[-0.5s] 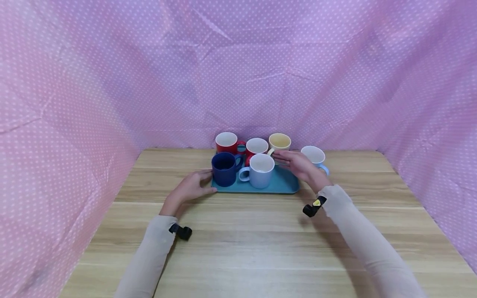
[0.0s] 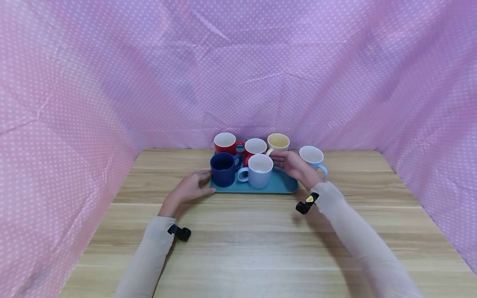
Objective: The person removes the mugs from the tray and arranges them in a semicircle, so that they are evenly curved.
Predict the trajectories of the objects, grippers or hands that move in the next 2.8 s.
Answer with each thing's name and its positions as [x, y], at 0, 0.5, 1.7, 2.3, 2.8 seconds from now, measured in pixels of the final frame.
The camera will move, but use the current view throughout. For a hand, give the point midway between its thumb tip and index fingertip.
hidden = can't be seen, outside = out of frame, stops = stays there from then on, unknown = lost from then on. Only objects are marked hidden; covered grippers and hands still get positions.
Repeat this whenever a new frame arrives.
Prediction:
pale yellow mug: [278, 144] [282, 146] [283, 156] stops
right hand: [271, 154] [276, 155] [290, 171] [293, 171] [297, 172]

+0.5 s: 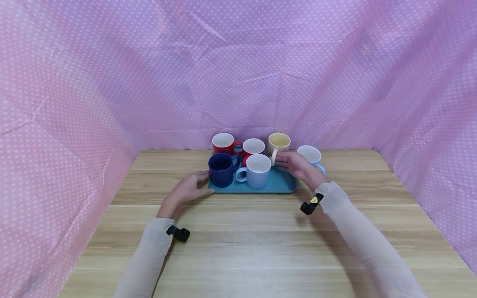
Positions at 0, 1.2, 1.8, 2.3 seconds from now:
pale yellow mug: [279, 145] [280, 155] stops
right hand: [274, 155] [287, 170] [291, 171] [295, 171]

